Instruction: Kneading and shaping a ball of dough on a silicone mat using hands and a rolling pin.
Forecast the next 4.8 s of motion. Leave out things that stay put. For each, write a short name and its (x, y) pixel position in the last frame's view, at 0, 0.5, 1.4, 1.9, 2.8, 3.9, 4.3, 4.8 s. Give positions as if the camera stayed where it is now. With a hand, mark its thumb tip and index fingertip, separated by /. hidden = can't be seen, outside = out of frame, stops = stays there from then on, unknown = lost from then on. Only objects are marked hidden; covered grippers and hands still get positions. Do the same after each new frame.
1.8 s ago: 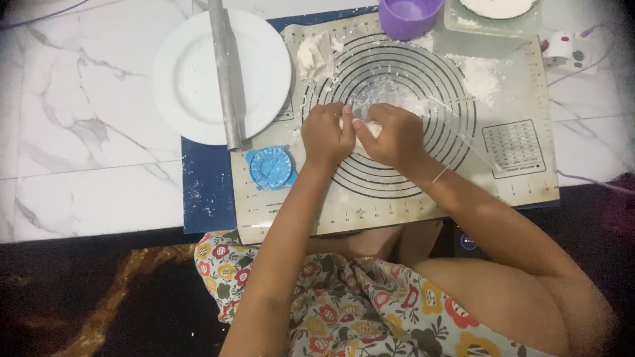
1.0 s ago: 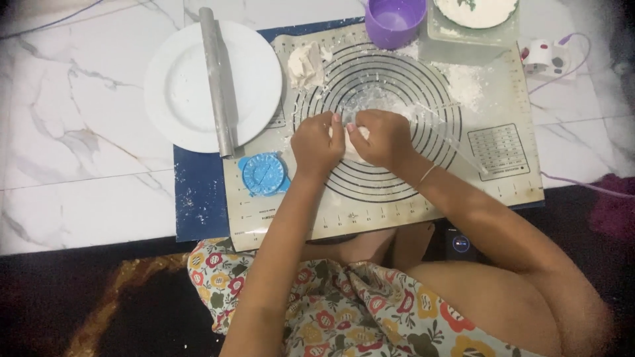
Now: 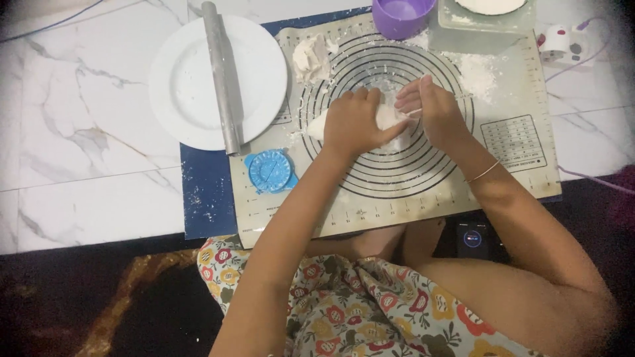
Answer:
large piece of white dough: (361, 122) (361, 121) (361, 126) (359, 106) (359, 111) (366, 118) (376, 136) (372, 134)
left hand: (409, 124)/(373, 104) (392, 101)/(373, 102) (367, 140)/(345, 107) (381, 100)/(349, 90) (348, 87)/(346, 96) (345, 145)/(338, 108) (361, 158)/(337, 120) (365, 148)/(325, 120)
right hand: (434, 74)/(400, 98) (428, 76)/(401, 92) (360, 156)/(368, 108) (357, 109)/(364, 96) (348, 118)/(360, 100) (382, 136)/(377, 97) (386, 154)/(392, 117) (384, 146)/(400, 123)

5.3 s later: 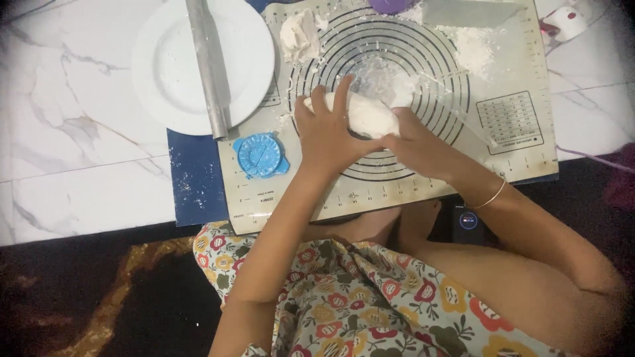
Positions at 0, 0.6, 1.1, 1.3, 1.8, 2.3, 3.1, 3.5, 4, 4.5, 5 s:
left hand: (395, 140)/(347, 75) (410, 125)/(370, 79) (413, 134)/(374, 87) (399, 136)/(378, 84) (375, 117)/(352, 72) (351, 86)/(344, 88) (381, 119)/(354, 103) (367, 91)/(351, 99) (357, 81)/(348, 102) (356, 76)/(345, 97) (372, 91)/(353, 67)
right hand: (380, 137)/(390, 119) (392, 115)/(408, 78) (409, 90)/(412, 72) (424, 85)/(418, 65) (428, 76)/(418, 65) (373, 143)/(380, 96) (353, 148)/(364, 100) (349, 117)/(369, 101) (347, 122)/(371, 100) (347, 121)/(374, 95) (366, 139)/(378, 77)

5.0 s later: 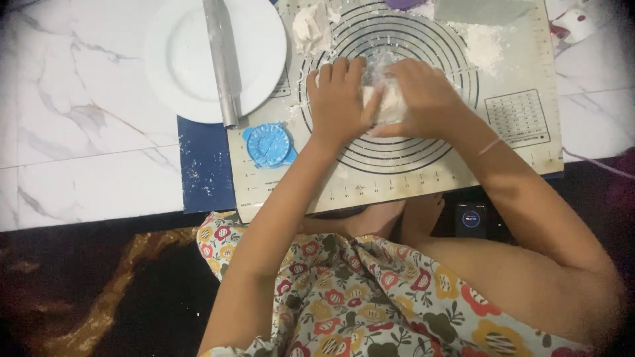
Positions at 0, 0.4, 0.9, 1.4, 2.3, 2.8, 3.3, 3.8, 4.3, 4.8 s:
large piece of white dough: (369, 103) (375, 101) (382, 97) (382, 96) (373, 94) (371, 94) (368, 94) (370, 90) (380, 92) (381, 85)
left hand: (381, 86)/(362, 61) (413, 97)/(377, 81) (397, 76)/(375, 87) (396, 73)/(374, 86) (386, 103)/(353, 83) (374, 80)/(358, 76) (358, 69)/(354, 78) (359, 75)/(357, 74) (310, 70)/(319, 41) (302, 68)/(316, 47)
right hand: (373, 135)/(386, 72) (437, 92)/(419, 64) (424, 83)/(411, 69) (419, 85)/(412, 69) (378, 99)/(382, 72) (371, 86)/(379, 81) (371, 81)/(376, 79) (373, 85)/(378, 75) (335, 123)/(352, 73) (329, 93)/(349, 75)

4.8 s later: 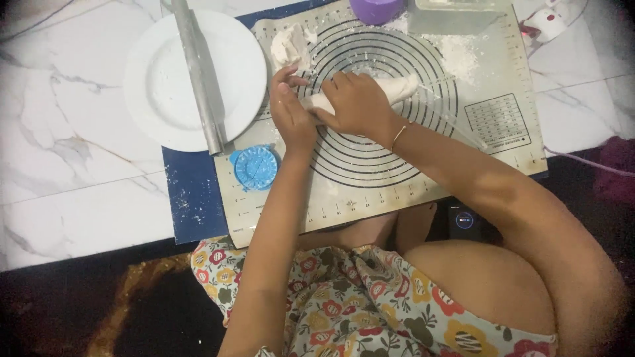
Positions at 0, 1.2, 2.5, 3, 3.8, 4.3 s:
large piece of white dough: (361, 96) (364, 96) (351, 91) (359, 93) (355, 95) (346, 40)
left hand: (283, 87)/(296, 66) (294, 81)/(310, 80) (336, 73)/(331, 92) (359, 89)/(334, 76) (387, 105)/(384, 73) (361, 62)/(327, 21)
right hand: (313, 107)/(331, 89) (321, 89)/(340, 102) (344, 74)/(360, 91) (384, 55)/(377, 57) (389, 103)/(394, 78) (427, 50)/(400, 57)

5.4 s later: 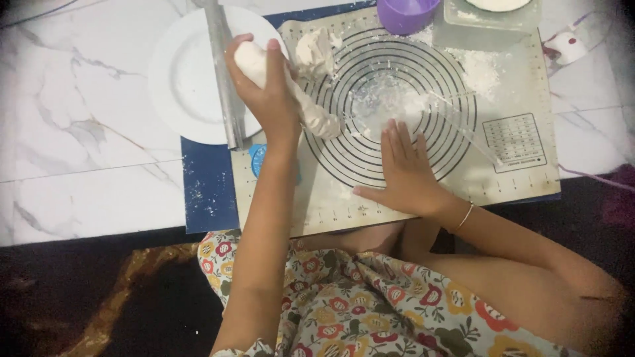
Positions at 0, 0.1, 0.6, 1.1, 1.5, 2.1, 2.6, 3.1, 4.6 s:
large piece of white dough: (285, 87) (286, 88) (287, 98) (297, 103) (308, 101) (292, 63) (296, 77) (305, 76) (364, 92)
left hand: (275, 47)/(252, 34) (291, 55)/(262, 38) (303, 69)/(276, 56) (311, 90)/(267, 76) (333, 103)/(278, 84) (315, 68)/(265, 47) (327, 95)/(275, 73) (329, 96)/(283, 68) (382, 118)/(370, 70)
right hand: (358, 190)/(387, 131) (356, 188)/(381, 131) (342, 149)/(343, 108) (347, 105)/(322, 83) (359, 125)/(344, 105) (380, 149)/(383, 142) (374, 138)/(353, 125) (382, 159)/(379, 151) (399, 144)/(395, 143)

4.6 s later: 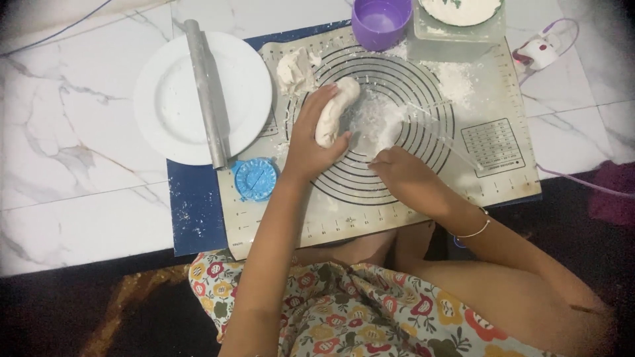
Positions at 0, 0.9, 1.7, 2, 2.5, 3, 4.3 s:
large piece of white dough: (334, 110) (334, 113) (328, 125) (334, 128) (337, 130) (345, 127) (350, 145)
left hand: (354, 134)/(338, 89) (359, 133)/(333, 92) (314, 104)/(323, 97) (317, 108)/(330, 101) (358, 180)/(352, 102) (367, 147)/(341, 105) (305, 114)/(319, 97)
right hand: (374, 157)/(371, 156) (388, 152)/(381, 144) (377, 161)/(373, 158) (380, 157)/(377, 152) (384, 168)/(382, 155) (384, 160)/(383, 159) (360, 127)/(357, 126)

